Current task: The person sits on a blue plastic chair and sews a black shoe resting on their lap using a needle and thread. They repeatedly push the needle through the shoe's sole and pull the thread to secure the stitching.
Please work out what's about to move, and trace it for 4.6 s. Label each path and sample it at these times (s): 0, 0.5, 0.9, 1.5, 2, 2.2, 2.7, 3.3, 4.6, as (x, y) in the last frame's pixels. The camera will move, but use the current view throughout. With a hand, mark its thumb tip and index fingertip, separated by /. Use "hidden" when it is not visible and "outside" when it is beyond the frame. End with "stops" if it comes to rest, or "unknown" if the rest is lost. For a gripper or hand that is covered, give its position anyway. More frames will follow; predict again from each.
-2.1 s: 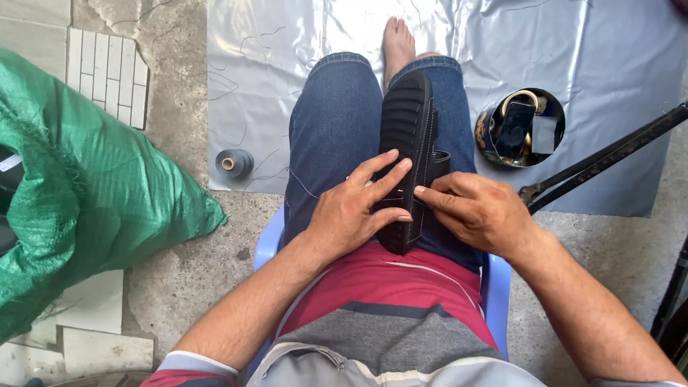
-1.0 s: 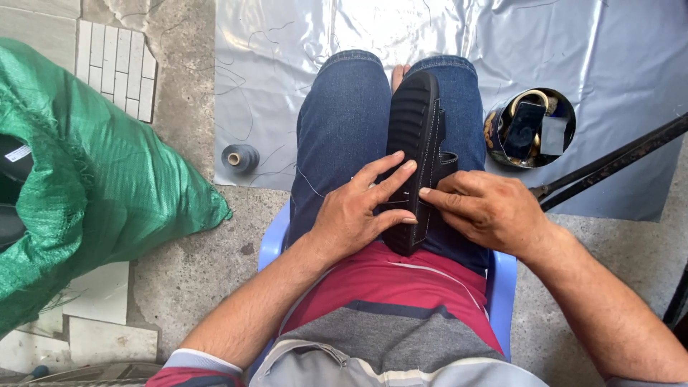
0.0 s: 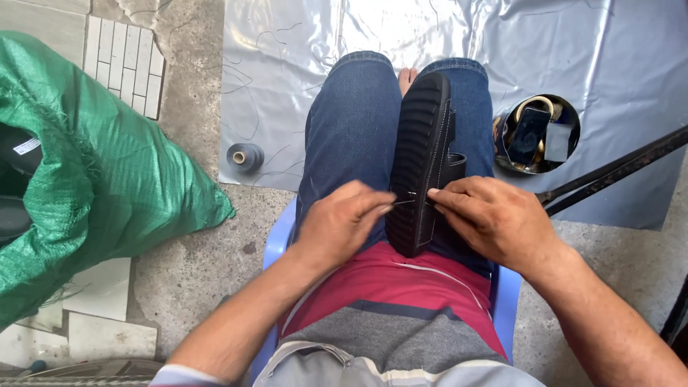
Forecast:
sewing awl needle: (426, 195) (430, 197) (455, 203) (488, 211) (450, 217) (451, 215) (456, 209) (461, 200) (434, 190)
grey sewing thread strand: (402, 202) (417, 205) (435, 202) (457, 198) (431, 214) (450, 237) (419, 214) (422, 196) (404, 196)
left hand: (385, 210)/(396, 198) (407, 211)/(417, 200) (394, 201)/(434, 177) (437, 205)/(441, 196) (416, 235)/(417, 230) (407, 239)/(410, 235) (386, 212)/(400, 199) (399, 208)/(407, 180) (416, 212)/(424, 154)
right hand: (442, 206)/(435, 198) (437, 206)/(430, 197) (457, 217)/(434, 195) (474, 232)/(478, 163) (439, 224)/(443, 217) (507, 189)/(503, 187) (444, 200)/(440, 196) (437, 187)/(438, 184) (463, 203)/(437, 191)

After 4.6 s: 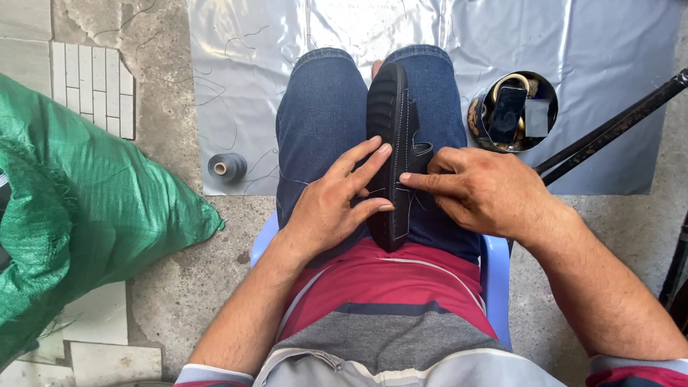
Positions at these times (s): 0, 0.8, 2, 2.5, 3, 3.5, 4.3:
sewing awl needle: (406, 182) (403, 181) hidden (464, 195) (432, 198) (433, 192) (435, 181)
grey sewing thread strand: (376, 191) (380, 190) hidden (436, 184) (406, 198) (418, 191) (396, 181)
left hand: (390, 206)/(389, 147) (402, 205)/(398, 146) (365, 193)/(405, 163) (419, 194)/(420, 181) (399, 214)/(399, 204) (361, 207)/(382, 190) (391, 221)/(387, 169)
right hand: (437, 192)/(409, 183) (413, 189)/(407, 180) (444, 204)/(415, 184) (462, 220)/(452, 149) (416, 200)/(420, 197) (508, 154)/(501, 138) (411, 170)/(414, 165)

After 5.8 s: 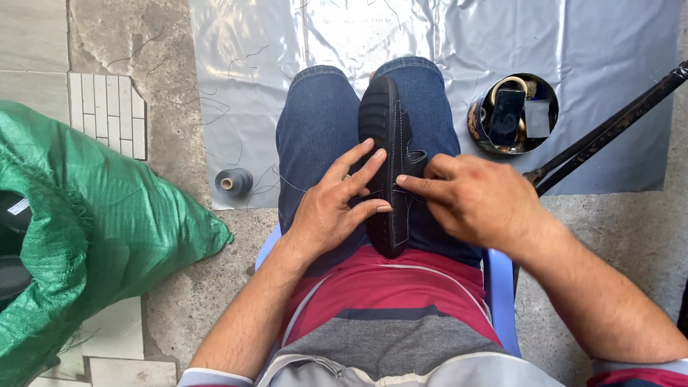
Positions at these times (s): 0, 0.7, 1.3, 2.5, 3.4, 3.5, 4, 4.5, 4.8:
sewing awl needle: (400, 184) (398, 183) (392, 182) (445, 164) (413, 196) (434, 203) (426, 169) (418, 182) (424, 190)
grey sewing thread strand: (376, 192) (380, 192) (375, 194) (422, 184) (396, 198) (395, 196) (393, 199) (398, 183) (398, 186)
left hand: (388, 207)/(383, 151) (389, 206)/(382, 150) (350, 204)/(353, 196) (401, 205)/(406, 163) (387, 217)/(392, 213) (387, 218)/(392, 214) (352, 199)/(364, 180) (364, 246)/(374, 184) (360, 198)/(373, 175)
right hand: (432, 200)/(403, 186) (412, 189)/(402, 182) (409, 194)/(398, 180) (475, 186)/(447, 161) (407, 205)/(414, 199) (408, 218)/(408, 215) (417, 196)/(410, 182) (400, 177)/(401, 171) (404, 186)/(404, 178)

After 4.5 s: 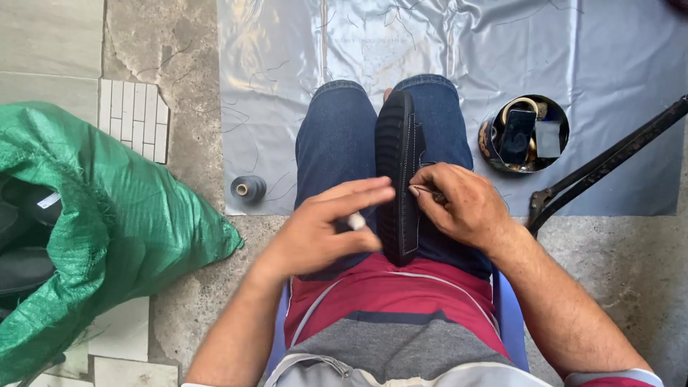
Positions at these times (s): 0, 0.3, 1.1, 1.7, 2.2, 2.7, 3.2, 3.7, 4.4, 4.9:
sewing awl needle: (432, 193) (437, 201) (416, 184) (414, 186) (414, 191) (422, 192) (408, 191) (408, 191) (459, 177) (461, 173)
grey sewing thread strand: (413, 193) (412, 198) (388, 194) (422, 205) (422, 205) (422, 205) (390, 202) (391, 198) (428, 197) (446, 199)
left hand: (382, 250)/(392, 193) (376, 207)/(389, 186) (402, 209)/(400, 154) (402, 207)/(398, 154) (405, 210)/(399, 159) (418, 214)/(413, 162) (372, 210)/(377, 201) (378, 190)/(383, 172) (419, 216)/(422, 170) (426, 198)/(428, 185)
right hand: (415, 189)/(416, 182) (418, 197)/(418, 190) (443, 194)/(418, 186) (443, 200)/(417, 188) (435, 198)/(415, 192) (434, 199)/(428, 195) (426, 203)/(418, 195) (426, 201)/(416, 195) (494, 196)/(457, 173) (482, 193)/(456, 167)

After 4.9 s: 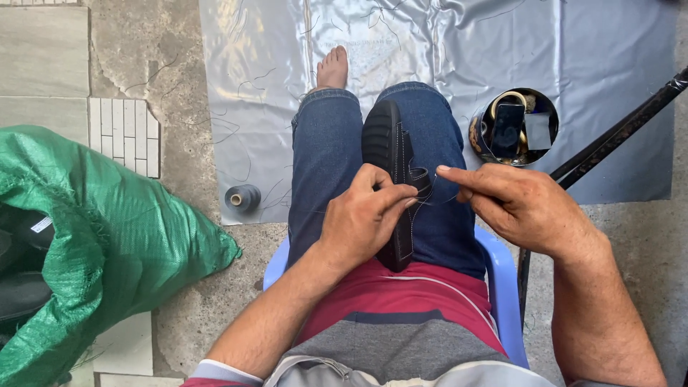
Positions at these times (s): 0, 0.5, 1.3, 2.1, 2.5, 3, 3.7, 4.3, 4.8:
sewing awl needle: (445, 175) (418, 191) hidden (434, 208) (427, 187) (405, 189) (405, 188) (403, 190) (393, 189)
grey sewing thread strand: (433, 201) (407, 203) (400, 209) (397, 197) (362, 201) (378, 195) (378, 195) (378, 195) (363, 196)
left hand: (412, 202)/(413, 189) (391, 214)/(398, 211) (365, 215)/(372, 190) (374, 207)/(380, 189) (280, 170)/(288, 199) (390, 214)/(386, 162) (392, 209)/(387, 159) (394, 209)/(384, 160) (362, 206)/(368, 190)
right hand: (467, 194)/(440, 170) (420, 195)/(423, 195) (421, 201)/(419, 196) (414, 200)/(408, 194) (429, 206)/(415, 178) (433, 195)/(408, 189) (434, 200)/(406, 190) (415, 194)/(407, 192) (411, 196)/(403, 190)

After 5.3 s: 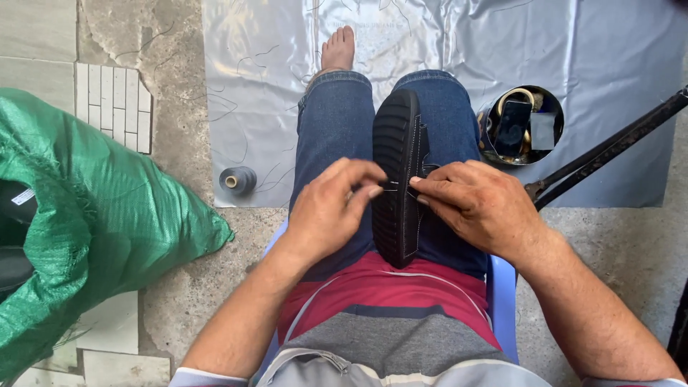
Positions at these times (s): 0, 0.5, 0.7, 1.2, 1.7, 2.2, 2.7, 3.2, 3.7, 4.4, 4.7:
sewing awl needle: (407, 184) (458, 168) (460, 177) (423, 193) (531, 149) (436, 189) (443, 191) (416, 185) (412, 179) (411, 178) (402, 177)
grey sewing thread strand: (389, 190) (433, 184) (444, 189) (412, 195) (416, 195) (406, 187) (403, 185) (358, 188) (416, 194) stops
left hand: (378, 190)/(385, 175) (393, 202)/(414, 167) (426, 209)/(428, 169) (404, 207)/(408, 201) (377, 219)/(395, 204) (347, 258)/(356, 268) (372, 205)/(391, 182) (289, 156)/(285, 135) (395, 200)/(395, 149) (399, 196)/(397, 148) (401, 195)/(397, 146)
right hand: (420, 196)/(411, 185) (491, 193)/(462, 163) (497, 203)/(463, 172) (425, 197)/(427, 197) (522, 146)/(522, 125) (417, 180)/(416, 174) (414, 179)/(416, 173) (445, 195)/(421, 181) (444, 189)/(416, 180) (428, 188)/(414, 181) (417, 185)/(411, 180)

